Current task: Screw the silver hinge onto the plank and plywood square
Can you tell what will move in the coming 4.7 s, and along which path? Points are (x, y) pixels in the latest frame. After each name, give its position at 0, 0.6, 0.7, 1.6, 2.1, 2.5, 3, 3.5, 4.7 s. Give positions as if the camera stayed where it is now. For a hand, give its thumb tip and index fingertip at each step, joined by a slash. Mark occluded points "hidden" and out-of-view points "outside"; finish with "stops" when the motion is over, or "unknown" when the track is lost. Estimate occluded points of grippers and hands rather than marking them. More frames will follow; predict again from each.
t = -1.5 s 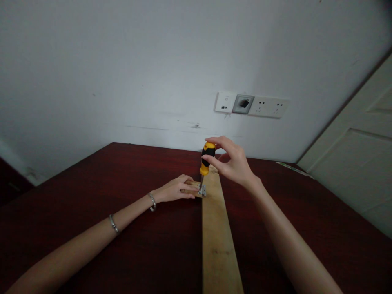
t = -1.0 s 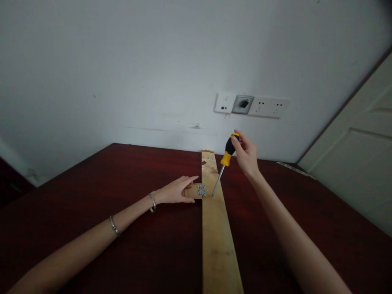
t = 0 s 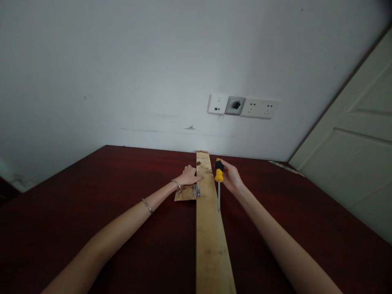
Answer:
yellow and black screwdriver: (219, 177) (223, 177) (223, 176) (225, 173) (229, 151) (214, 150) (207, 155) (205, 157) (203, 158)
long wooden plank: (209, 225) (210, 223) (210, 221) (210, 216) (210, 216) (209, 216) stops
left hand: (204, 177)/(199, 174) (204, 177)/(202, 176) (205, 177)/(203, 175) (203, 170)/(203, 168) (204, 170)/(203, 167) (201, 170)/(201, 166) stops
right hand: (220, 160)/(218, 162) (222, 158)/(219, 158) (222, 157)/(220, 158) (226, 152)/(224, 151) (239, 137)/(245, 124) (221, 141)/(225, 122) (212, 147)/(213, 129) (210, 149)/(210, 132) (208, 151)/(208, 133)

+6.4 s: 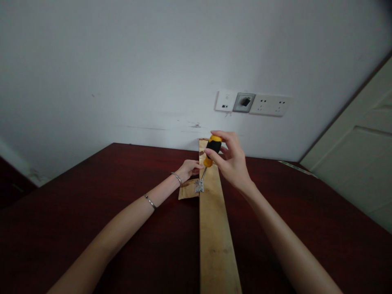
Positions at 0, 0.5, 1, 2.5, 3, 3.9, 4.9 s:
yellow and black screwdriver: (209, 158) (207, 158) (208, 158) (205, 159) (207, 159) (205, 158) (217, 154)
right hand: (209, 150)/(211, 134) (210, 145)/(203, 133) (207, 147)/(206, 134) (211, 151)/(201, 131) (209, 150)/(200, 133) (207, 158)/(202, 133) (215, 149)/(226, 124)

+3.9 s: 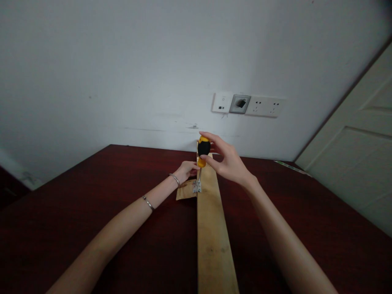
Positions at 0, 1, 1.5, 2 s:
yellow and black screwdriver: (202, 158) (214, 154) (209, 162) (208, 163)
right hand: (204, 158)/(199, 134) (211, 149)/(222, 125) (207, 158)/(215, 136) (206, 159)/(213, 137)

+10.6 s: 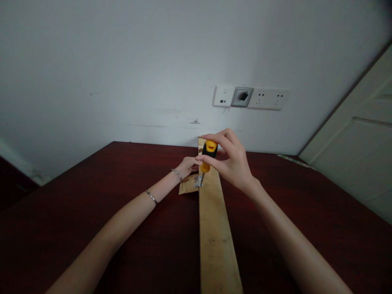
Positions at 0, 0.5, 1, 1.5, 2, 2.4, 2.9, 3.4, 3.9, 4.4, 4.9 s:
yellow and black screwdriver: (207, 162) (206, 162) (215, 156) (241, 171) (239, 178) (239, 179) (239, 179) (240, 185) stops
right hand: (198, 157)/(200, 140) (200, 157)/(200, 140) (211, 145)/(219, 124) (231, 153)/(236, 151) (229, 162)/(233, 160) (229, 163)/(234, 161) (229, 163)/(233, 161) (224, 158)/(225, 156) (211, 162)/(211, 164) stops

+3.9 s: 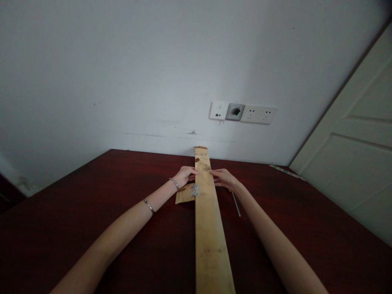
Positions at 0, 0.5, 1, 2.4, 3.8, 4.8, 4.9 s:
small plywood square: (185, 194) (185, 194) (184, 194) (180, 186) (197, 192) (182, 183) (182, 185)
silver hinge: (195, 191) (194, 191) (195, 190) (192, 187) hidden (193, 183) (193, 183)
left hand: (201, 174)/(200, 170) (200, 174)/(200, 170) (201, 172)/(200, 170) (173, 194)/(184, 171) (212, 199)/(220, 182) (170, 191)/(181, 169) (171, 194)/(181, 172)
right hand: (208, 171)/(207, 174) (208, 173)/(206, 175) (209, 172)/(207, 174) (208, 169)/(205, 170) (207, 172)/(203, 171) (210, 165)/(206, 165) (210, 164)/(206, 166)

